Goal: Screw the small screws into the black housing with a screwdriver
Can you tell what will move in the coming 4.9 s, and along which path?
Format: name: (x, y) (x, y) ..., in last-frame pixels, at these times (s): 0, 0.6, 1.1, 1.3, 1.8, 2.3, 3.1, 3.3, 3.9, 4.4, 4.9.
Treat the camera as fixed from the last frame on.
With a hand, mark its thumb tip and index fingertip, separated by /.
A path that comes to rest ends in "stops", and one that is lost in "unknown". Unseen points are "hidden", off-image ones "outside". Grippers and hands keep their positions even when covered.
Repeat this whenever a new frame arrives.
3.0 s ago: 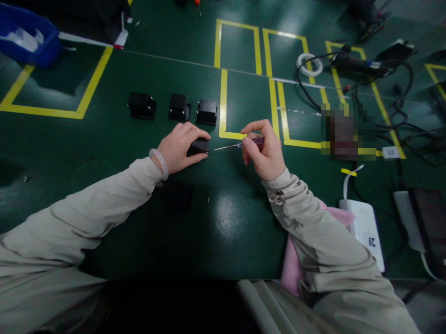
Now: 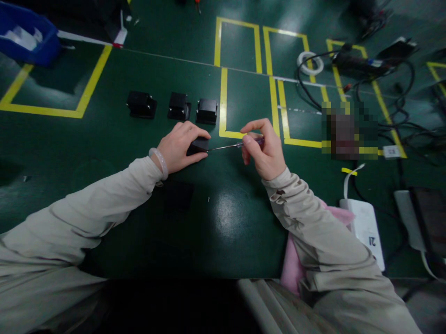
right hand: (241, 135)/(243, 134) (241, 135)/(243, 134) (242, 136)/(244, 134) (246, 133)/(244, 137) (241, 135)/(245, 132) (241, 135)/(244, 132) (241, 135)/(243, 135) (241, 135)/(244, 140) (241, 131)/(245, 134) (235, 119)/(243, 134) (240, 126)/(243, 135)

